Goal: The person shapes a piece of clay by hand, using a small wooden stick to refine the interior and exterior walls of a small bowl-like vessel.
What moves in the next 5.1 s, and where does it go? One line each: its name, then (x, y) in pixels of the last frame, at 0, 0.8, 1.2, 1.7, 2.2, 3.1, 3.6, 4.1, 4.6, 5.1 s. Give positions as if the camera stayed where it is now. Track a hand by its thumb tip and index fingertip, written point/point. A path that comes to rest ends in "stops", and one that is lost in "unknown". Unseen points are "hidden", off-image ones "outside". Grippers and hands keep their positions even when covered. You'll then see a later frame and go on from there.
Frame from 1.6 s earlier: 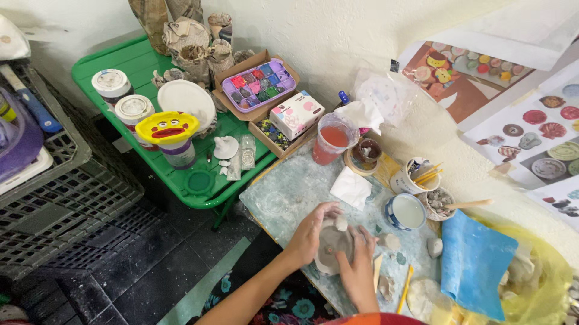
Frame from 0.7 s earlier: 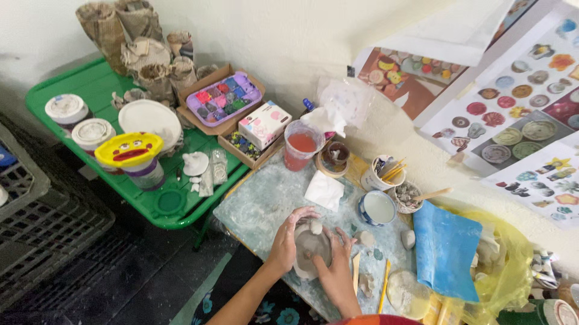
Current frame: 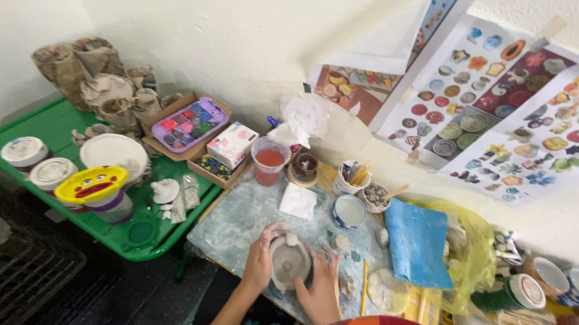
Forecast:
left hand: (265, 231)/(285, 224) (268, 235)/(287, 226) (266, 238)/(280, 226) (263, 240)/(280, 224) (261, 239)/(283, 227) (267, 241)/(288, 229) (275, 233)/(301, 236) (283, 252)/(292, 239) (287, 262)/(291, 246) (290, 271)/(292, 250)
right hand: (296, 278)/(307, 247) (294, 286)/(305, 251) (292, 287)/(305, 250) (292, 285)/(302, 250) (291, 292)/(307, 254) (295, 280)/(301, 245) (286, 284)/(308, 251) (284, 290)/(310, 260) (301, 290)/(313, 257) (294, 284)/(312, 250)

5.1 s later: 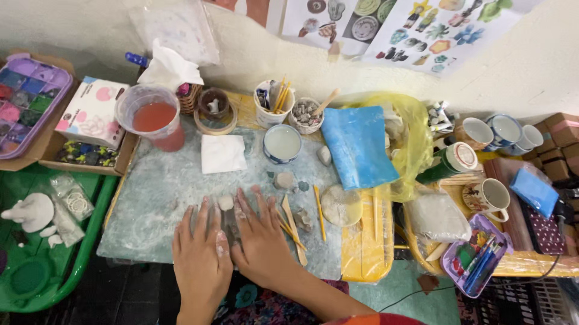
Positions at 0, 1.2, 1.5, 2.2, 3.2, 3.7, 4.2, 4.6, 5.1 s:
left hand: (221, 234)/(217, 209) (175, 223)/(200, 189) (164, 229)/(189, 187) (158, 231)/(182, 187) (180, 248)/(194, 199) (197, 257)/(205, 206) (204, 255)/(211, 207) (203, 258)/(209, 209) (163, 222)/(193, 185)
right hand: (232, 242)/(238, 199) (248, 231)/(244, 223) (203, 280)/(216, 228) (208, 291)/(211, 236) (227, 307)/(228, 254) (240, 287)/(244, 240) (252, 262)/(260, 220) (250, 268)/(256, 224) (250, 282)/(245, 245)

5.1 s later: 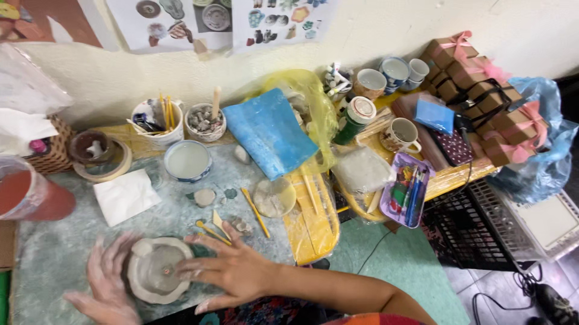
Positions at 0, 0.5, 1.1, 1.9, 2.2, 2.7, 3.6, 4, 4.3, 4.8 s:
small gray clay bowl: (160, 270) (168, 267) (167, 260) (169, 260) (170, 259) (157, 260) stops
left hand: (67, 296)/(102, 237) (88, 227)/(166, 206) (115, 299)/(109, 256) (138, 303)/(118, 266) (122, 301)/(106, 264) (97, 324)/(87, 286) outside outside outside outside
right hand: (200, 311)/(184, 275) (215, 302)/(193, 276) (196, 289)/(178, 245) (201, 297)/(190, 243) (187, 276)/(189, 228) (192, 253)/(183, 231) (180, 271)/(175, 236) (127, 322)/(126, 278) (138, 313)/(139, 276) (131, 317)/(128, 272)

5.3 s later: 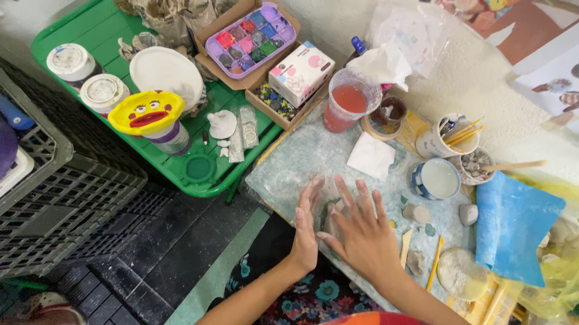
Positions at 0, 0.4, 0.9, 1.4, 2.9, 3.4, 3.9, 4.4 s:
small gray clay bowl: (340, 221) (335, 218) (330, 216) (331, 216) (355, 229) (351, 225) (348, 230) (348, 225)
left hand: (299, 209)/(317, 180) (294, 205)/(316, 179) (297, 203)/(319, 178) (296, 209)/(317, 183) (328, 226)/(330, 193) (323, 217)/(336, 189) (312, 198)/(331, 177) (307, 196)/(332, 174)
right hand: (320, 236)/(334, 210) (321, 238)/(327, 222) (319, 234)/(324, 219) (319, 233)/(327, 217) (380, 253)/(387, 230) (371, 250)/(379, 228) (386, 226)/(372, 207) (399, 197)/(358, 190)

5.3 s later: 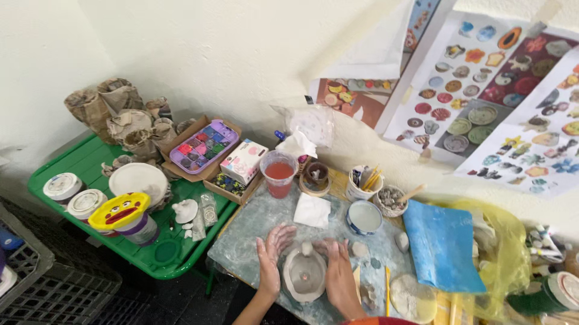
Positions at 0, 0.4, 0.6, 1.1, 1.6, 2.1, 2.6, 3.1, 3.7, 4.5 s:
small gray clay bowl: (304, 273) (307, 278) (306, 280) (311, 284) (312, 279) (311, 272) (310, 272) (308, 276) (303, 282) (299, 285)
left hand: (258, 238)/(285, 224) (261, 240)/(289, 226) (263, 243)/(290, 229) (264, 253)/(293, 238) (262, 252)/(292, 237) (262, 251)/(289, 239) (263, 249)/(292, 240) (260, 257)/(290, 242) (249, 265)/(277, 243) (244, 267)/(271, 242)
right hand: (337, 245)/(316, 246) (341, 250)/(326, 249) (335, 253)/(316, 253) (345, 260)/(326, 261) (346, 257)/(328, 256) (340, 246)/(324, 248) (331, 246)/(317, 252) (335, 252)/(321, 247) (288, 239)/(293, 252) (284, 263)/(302, 261)

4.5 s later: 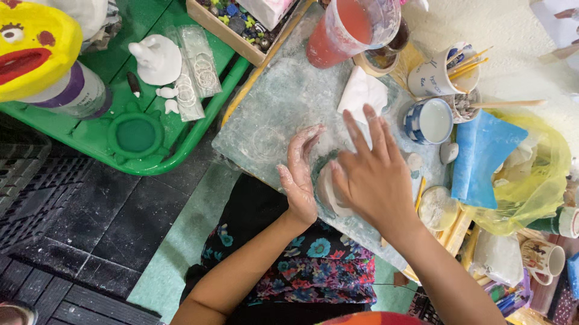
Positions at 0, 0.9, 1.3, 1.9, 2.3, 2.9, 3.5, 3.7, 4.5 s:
left hand: (280, 165)/(314, 129) (285, 163)/(318, 126) (286, 164)/(320, 128) (332, 183)/(336, 141) (330, 163)/(335, 135) (314, 183)/(316, 135) (331, 242)/(314, 194) (335, 247)/(315, 201) (334, 257)/(318, 212)
right hand: (331, 161)/(351, 160) (345, 185)/(336, 164) (352, 182)/(345, 156) (411, 190)/(406, 158) (389, 205)/(378, 175) (380, 218)/(377, 185) (352, 247)/(383, 210) (345, 255)/(380, 218) (332, 259)/(371, 222)

